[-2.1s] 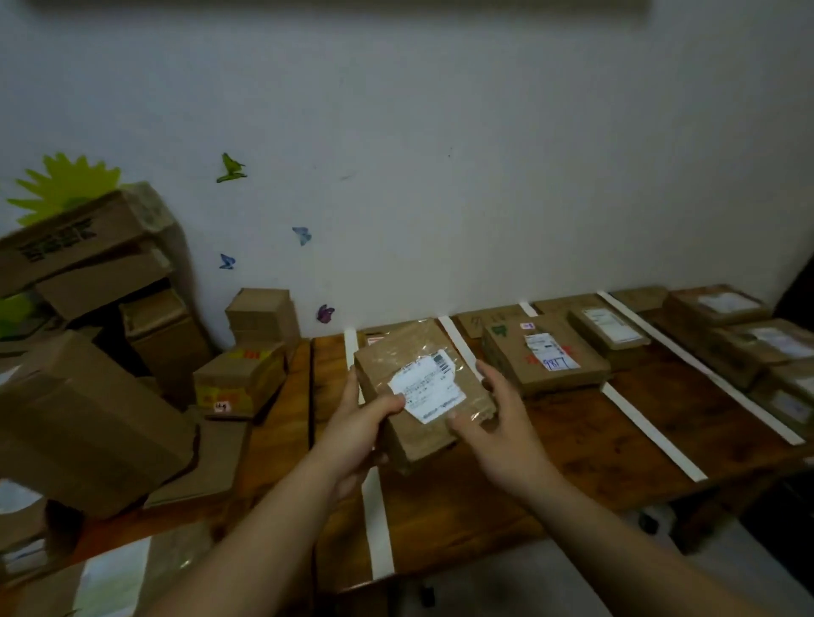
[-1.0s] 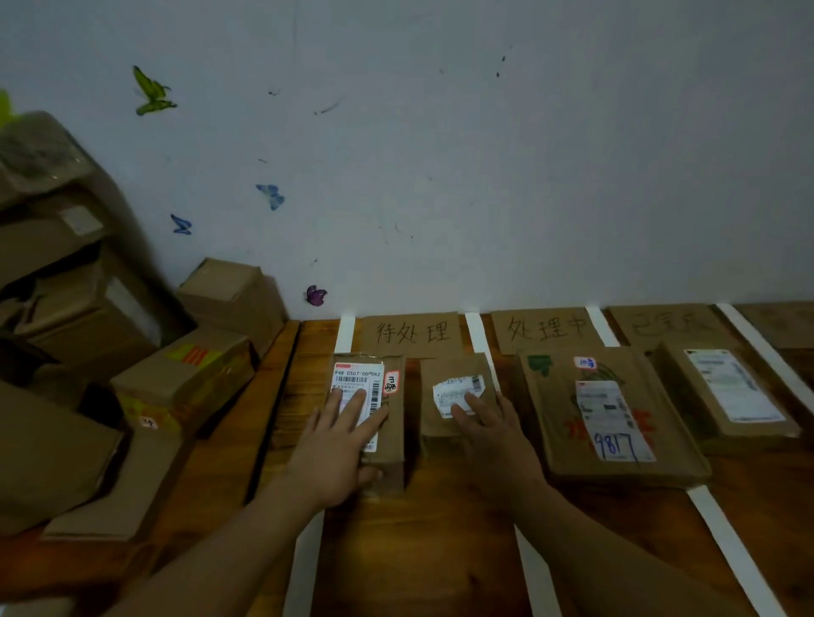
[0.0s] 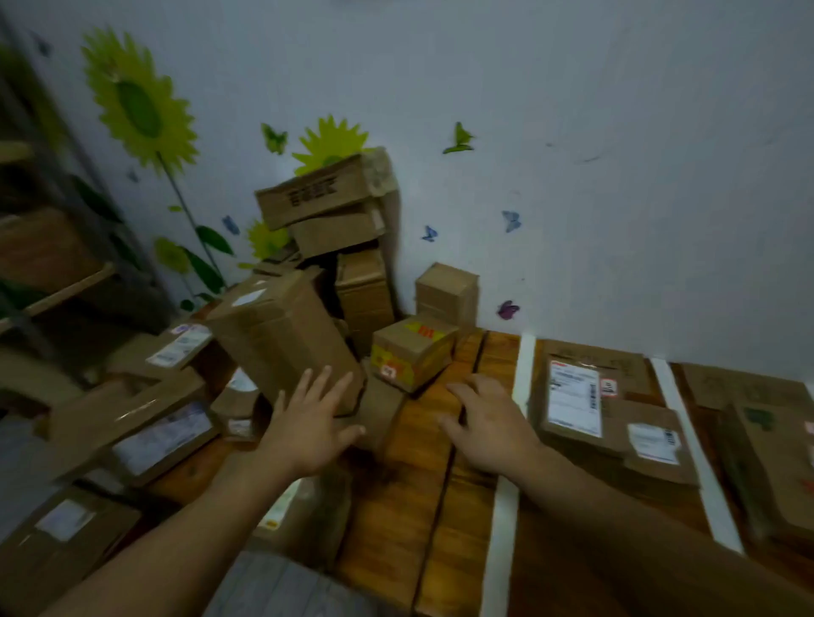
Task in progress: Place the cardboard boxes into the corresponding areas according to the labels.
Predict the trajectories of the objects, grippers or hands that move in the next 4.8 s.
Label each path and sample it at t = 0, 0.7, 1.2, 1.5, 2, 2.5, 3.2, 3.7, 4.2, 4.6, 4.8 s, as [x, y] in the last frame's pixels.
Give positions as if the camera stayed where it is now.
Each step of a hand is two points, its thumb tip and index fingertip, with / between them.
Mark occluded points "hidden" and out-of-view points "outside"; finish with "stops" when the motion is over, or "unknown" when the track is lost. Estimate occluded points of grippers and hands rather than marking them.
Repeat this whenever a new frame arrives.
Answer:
taped cardboard box with green-white label: [290, 506] [281, 495] [246, 405] [246, 397] [535, 582] outside [628, 591] [627, 539] [639, 544] stops
left hand: [367, 420]/[351, 364] [245, 484]/[230, 492] [136, 380]/[166, 378] [151, 394]/[161, 340] [477, 559]/[427, 460] outside [569, 584]/[537, 518] [582, 541]/[557, 489] [485, 447]/[456, 412] [218, 377]/[205, 349] [164, 369]/[155, 348]
right hand: [436, 412]/[445, 377] [313, 506]/[336, 488] [304, 425]/[328, 384] [339, 387]/[360, 365] outside outside outside/[723, 608] [669, 566]/[678, 530] [570, 464]/[586, 405] [330, 394]/[359, 349] [279, 375]/[314, 336]

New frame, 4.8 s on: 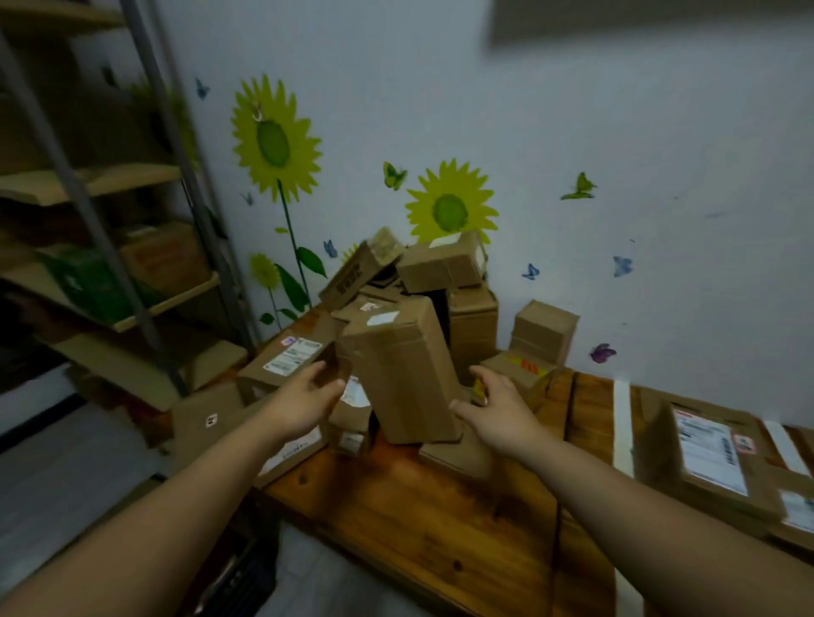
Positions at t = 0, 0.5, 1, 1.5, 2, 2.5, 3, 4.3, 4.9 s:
large cardboard box with shipping label and blue-lettered sticker: [402, 370] [405, 368] [406, 370] [424, 374] [523, 371] [733, 469] outside outside outside
left hand: [344, 377]/[324, 357] [346, 314]/[329, 312] [366, 340]/[361, 337] [353, 378]/[362, 362] [394, 505]/[419, 380] outside/[588, 474] outside outside outside
right hand: [449, 394]/[469, 360] [412, 300]/[439, 302] [413, 332]/[447, 314] [443, 407]/[449, 396] [537, 506]/[611, 413] outside unknown

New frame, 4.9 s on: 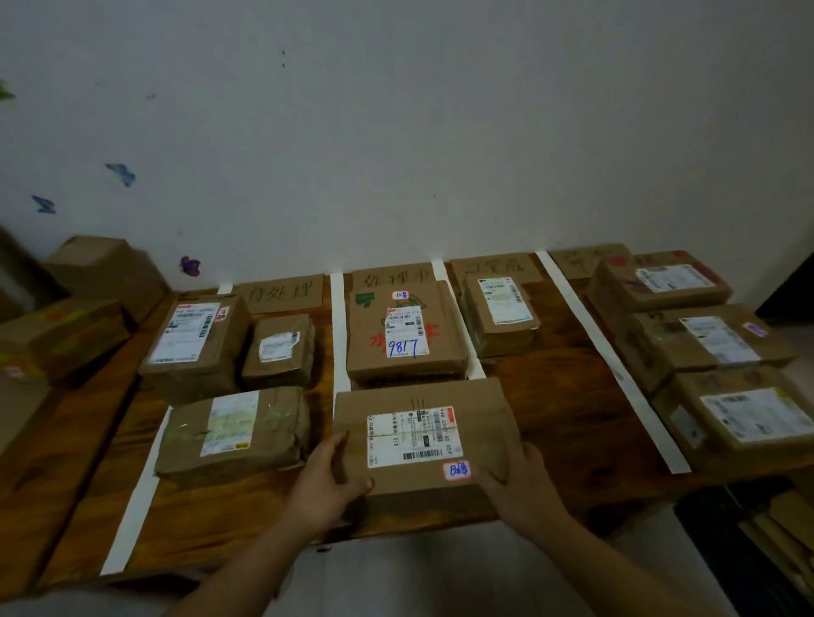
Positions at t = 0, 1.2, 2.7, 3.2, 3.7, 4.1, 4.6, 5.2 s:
large cardboard box with shipping label and blue-lettered sticker: [424, 441] [429, 414] stops
cardboard box with yellow and red tape: [57, 338] [57, 338] [39, 339] outside outside outside outside [217, 602]
left hand: [369, 485]/[343, 431] outside outside/[14, 334] outside outside outside outside [85, 599]/[134, 563]
right hand: [471, 464]/[507, 415] outside outside/[32, 326] outside outside outside outside outside/[317, 587]

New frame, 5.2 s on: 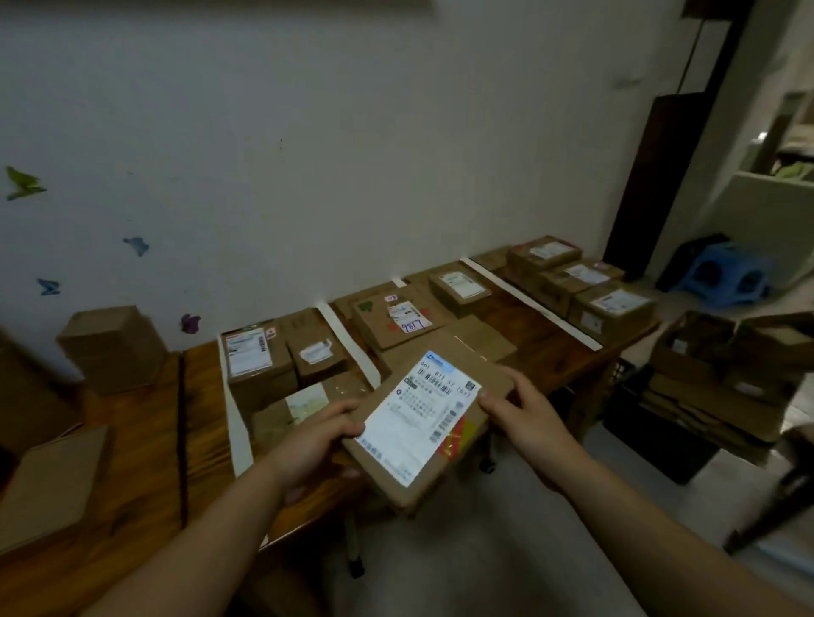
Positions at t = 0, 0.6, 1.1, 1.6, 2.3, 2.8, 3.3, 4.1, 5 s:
cardboard box with yellow and red tape: [424, 417] [322, 461] [325, 453] [317, 454] stops
flat cardboard mailer box: [51, 486] [51, 486] [51, 486] [51, 486] [51, 486] [33, 484] outside outside [200, 430]
left hand: [365, 421]/[374, 407] [296, 482]/[272, 449] [306, 476]/[285, 447] [218, 465]/[184, 451] outside [8, 530]/outside outside outside [123, 447]/[105, 430]
right hand: [475, 387]/[489, 355] [344, 476]/[366, 421] [346, 463]/[360, 423] [278, 420]/[293, 381] [24, 497]/[71, 458] [46, 507]/[84, 481] outside outside [261, 379]/[282, 355]

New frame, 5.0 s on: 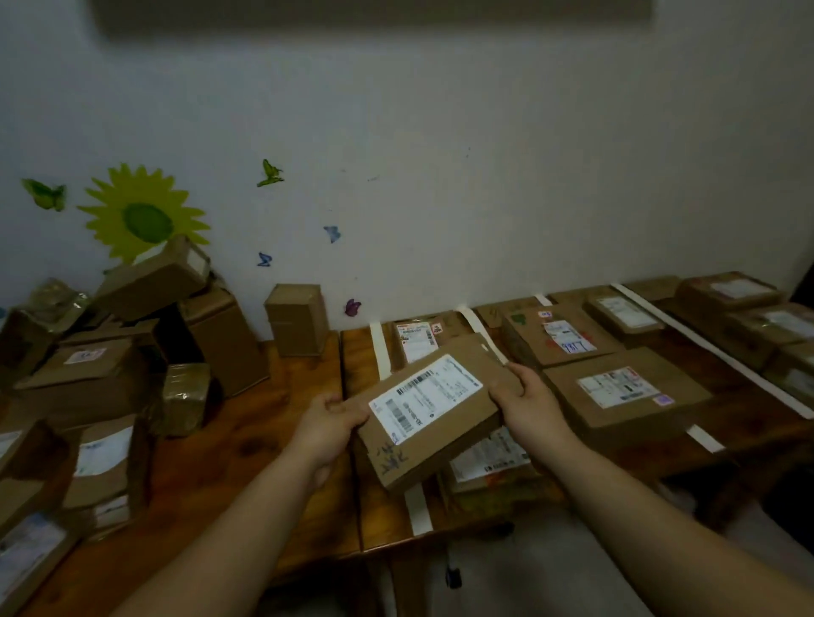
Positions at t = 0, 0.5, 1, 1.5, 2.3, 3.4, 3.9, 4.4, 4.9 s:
flat cardboard mailer box: [432, 410] [458, 411] [473, 392] [473, 390] [465, 400] stops
worn cardboard box with blue-white label: [28, 547] [28, 547] [28, 547] [28, 547] [28, 547] outside outside outside [285, 491]
left hand: [366, 409]/[341, 390] [423, 425]/[402, 393] [446, 411]/[434, 390] [435, 406]/[420, 393] [327, 425]/[307, 407] outside outside outside [209, 507]/[230, 479]
right hand: [492, 374]/[501, 354] [486, 414]/[521, 383] [500, 400]/[509, 386] [495, 398]/[502, 382] [397, 383]/[397, 366] outside outside outside [327, 440]/[364, 380]

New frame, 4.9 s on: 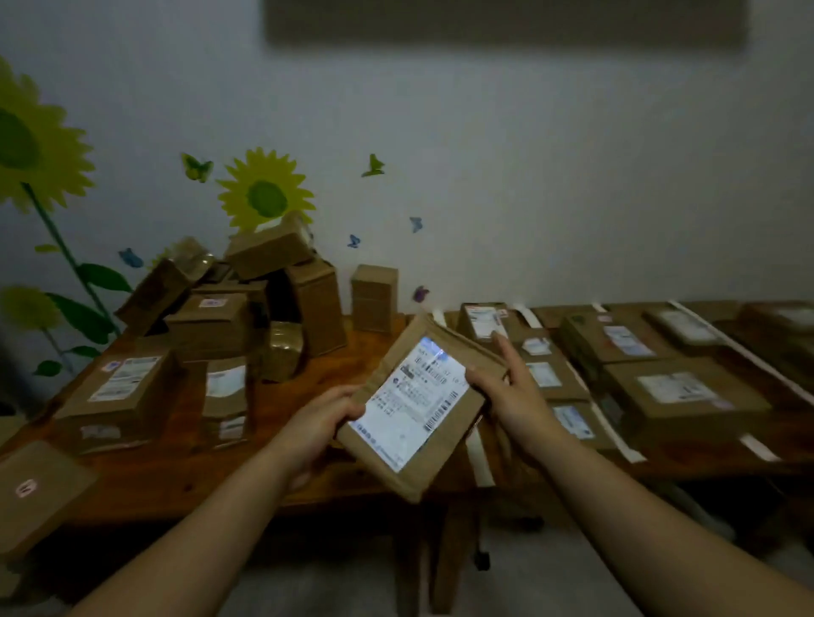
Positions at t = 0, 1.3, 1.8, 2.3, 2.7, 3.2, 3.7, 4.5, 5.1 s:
worn cardboard box with blue-white label: [417, 405] [529, 349] [533, 356] stops
narrow cardboard box with wraparound white label: [225, 398] [225, 398] [225, 398] [225, 398] [229, 392] [220, 371] [155, 374] [450, 378] [722, 423]
left hand: [365, 406]/[374, 391] [514, 362]/[501, 330] [451, 364]/[432, 338] [193, 431]/[167, 423] [200, 400]/[179, 404] [207, 387]/[193, 375] [114, 400]/[96, 355] [399, 356]/[392, 322] [689, 399]/[663, 372]
right hand: [462, 365]/[486, 328] [551, 363]/[554, 344] [482, 344]/[480, 341] [284, 392]/[297, 389] [225, 396]/[234, 391] [221, 389]/[227, 367] [190, 359]/[189, 330] [503, 374]/[512, 368] [809, 435]/[813, 428]

